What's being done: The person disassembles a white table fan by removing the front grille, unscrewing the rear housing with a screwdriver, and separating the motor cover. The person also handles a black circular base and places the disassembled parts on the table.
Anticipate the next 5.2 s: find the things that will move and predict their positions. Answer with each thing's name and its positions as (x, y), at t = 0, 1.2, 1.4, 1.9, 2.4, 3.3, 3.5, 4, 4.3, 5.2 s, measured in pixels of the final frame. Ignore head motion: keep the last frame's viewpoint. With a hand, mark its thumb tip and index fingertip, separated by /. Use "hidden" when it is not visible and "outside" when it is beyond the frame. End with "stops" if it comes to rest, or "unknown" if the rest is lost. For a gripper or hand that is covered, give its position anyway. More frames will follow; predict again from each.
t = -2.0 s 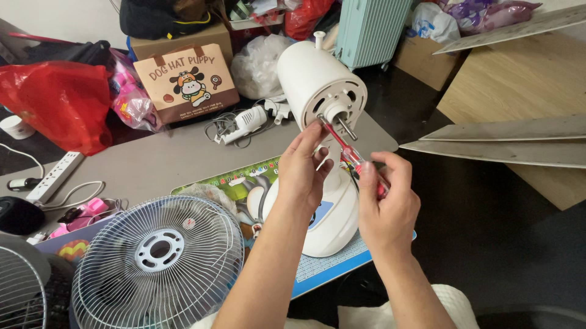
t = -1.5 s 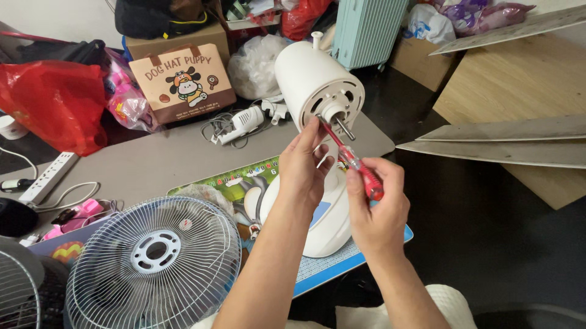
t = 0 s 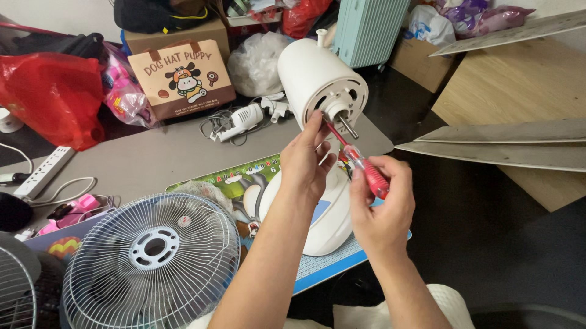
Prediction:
red screwdriver: (358, 160) (334, 203) (304, 223) (292, 222) (406, 155) (385, 145) stops
left hand: (316, 115)/(322, 124) (270, 231)/(260, 236) (264, 256)/(254, 257) (257, 220)/(253, 217) (337, 143)/(342, 144) (316, 126)/(295, 112) (318, 129)/(292, 115) (322, 126)/(296, 106) (322, 126)/(299, 106) (323, 127)/(294, 108)
right hand: (357, 170)/(373, 157) (336, 205)/(342, 195) (302, 229)/(308, 218) (295, 221)/(300, 213) (415, 162)/(425, 160) (386, 154)/(399, 148) (382, 158)/(396, 148) (386, 154)/(398, 153) (383, 157)/(398, 153) (388, 157)/(404, 148)

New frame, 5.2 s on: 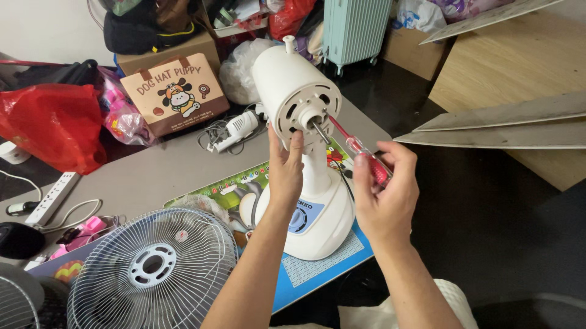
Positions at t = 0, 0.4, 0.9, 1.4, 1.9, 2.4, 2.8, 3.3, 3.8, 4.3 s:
left hand: (299, 134)/(272, 118) (297, 134)/(271, 119) (298, 133)/(272, 119) (297, 135)/(271, 119) (297, 134)/(271, 119) (297, 134)/(270, 120) (296, 134)/(270, 121) (297, 134)/(270, 122) (296, 146)/(274, 144) (329, 128)/(332, 119)
right hand: (360, 159)/(375, 148) (363, 155)/(382, 145) (358, 157)/(375, 149) (359, 160)/(373, 150) (356, 158)/(375, 152) (364, 156)/(373, 150) (361, 156)/(379, 148) (357, 161)/(377, 145) (364, 156)/(383, 142) (371, 152)/(378, 146)

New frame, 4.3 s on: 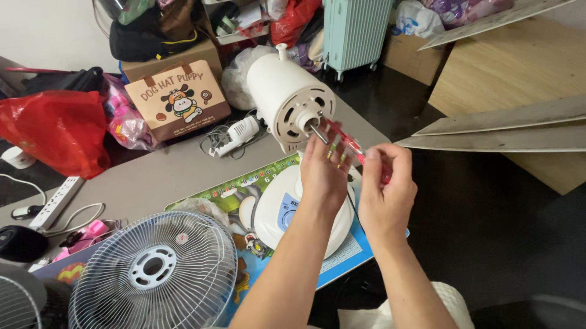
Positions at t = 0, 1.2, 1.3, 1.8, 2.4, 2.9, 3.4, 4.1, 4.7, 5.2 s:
red screwdriver: (357, 151) (373, 147) (374, 147) (385, 159) (381, 163) (386, 178) (472, 162) (418, 162) (398, 131) (393, 153)
small metal screw: (321, 115) (328, 116) hidden hidden hidden hidden hidden (355, 148) stops
left hand: (325, 131)/(329, 122) (321, 119)/(326, 119) (321, 119)/(326, 120) (297, 194)/(300, 192) (296, 270)/(296, 277) (322, 296)/(318, 288) (320, 277)/(313, 269) (389, 159)/(383, 156) (374, 128)/(370, 123) (368, 132)/(364, 130)
right hand: (366, 155)/(373, 149) (377, 151)/(388, 146) (378, 150)/(389, 145) (391, 156)/(400, 157) (391, 163)/(399, 163) (387, 172)/(398, 170) (483, 169)/(487, 179) (416, 165)/(418, 167) (399, 130)/(401, 133) (396, 155)/(397, 154)

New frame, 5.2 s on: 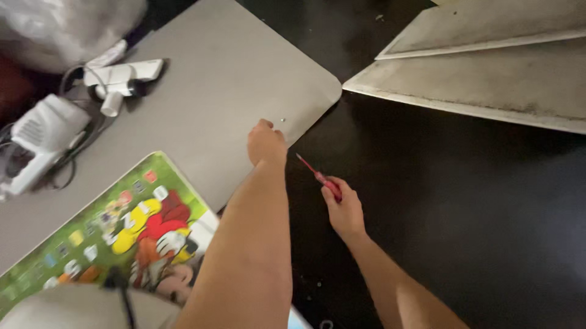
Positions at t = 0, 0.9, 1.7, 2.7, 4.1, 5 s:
red screwdriver: (320, 178) (329, 185) (333, 245) outside hidden hidden
white table fan body: (73, 313) (73, 313) (73, 313) (73, 313) outside hidden
left hand: (275, 130)/(270, 124) (303, 129)/(295, 132) (317, 236)/(313, 221) outside unknown
right hand: (324, 187)/(329, 176) (332, 188)/(332, 188) (329, 244)/(338, 235) outside unknown

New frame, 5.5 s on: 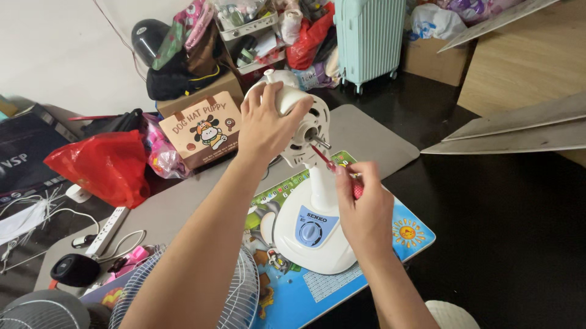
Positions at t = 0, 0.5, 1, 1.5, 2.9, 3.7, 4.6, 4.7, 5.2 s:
white table fan body: (320, 180) (321, 181) (289, 191) stops
left hand: (306, 105)/(278, 85) (311, 106)/(281, 83) (292, 168)/(294, 163) (309, 150)/(318, 146) (304, 150)/(311, 149) (309, 150)/(314, 147) (314, 151)/(311, 145) stops
right hand: (336, 172)/(346, 179) (342, 175)/(355, 173) (341, 171)/(358, 162) (346, 172)/(358, 165) (353, 167)/(365, 159) (351, 168)/(362, 157) (359, 166)/(364, 165) (356, 167)/(365, 165) (349, 171)/(361, 161)

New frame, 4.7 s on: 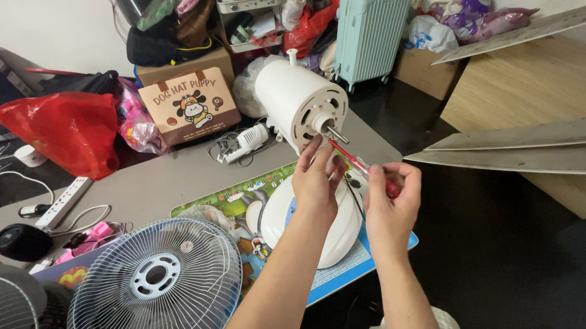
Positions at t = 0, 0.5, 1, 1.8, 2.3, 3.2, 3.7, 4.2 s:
red screwdriver: (363, 169) (365, 168) (361, 168) (361, 171) (364, 171) (362, 192) (381, 173) (365, 108)
white table fan body: (339, 190) (339, 190) (339, 190) (339, 190) (339, 190) (339, 190) (339, 190) (318, 182)
left hand: (327, 146)/(320, 136) (325, 150)/(320, 138) (324, 152)/(319, 138) (316, 143)/(323, 140) (314, 148)/(324, 145) (264, 250)/(261, 246) (264, 231)/(263, 229) (307, 158)/(281, 115)
right hand: (374, 168)/(382, 167) (368, 171)/(380, 163) (362, 172)/(375, 165) (375, 171)/(378, 171) (375, 169)/(376, 172) (374, 186)/(374, 190) (397, 179)/(390, 177) (359, 116)/(351, 109)

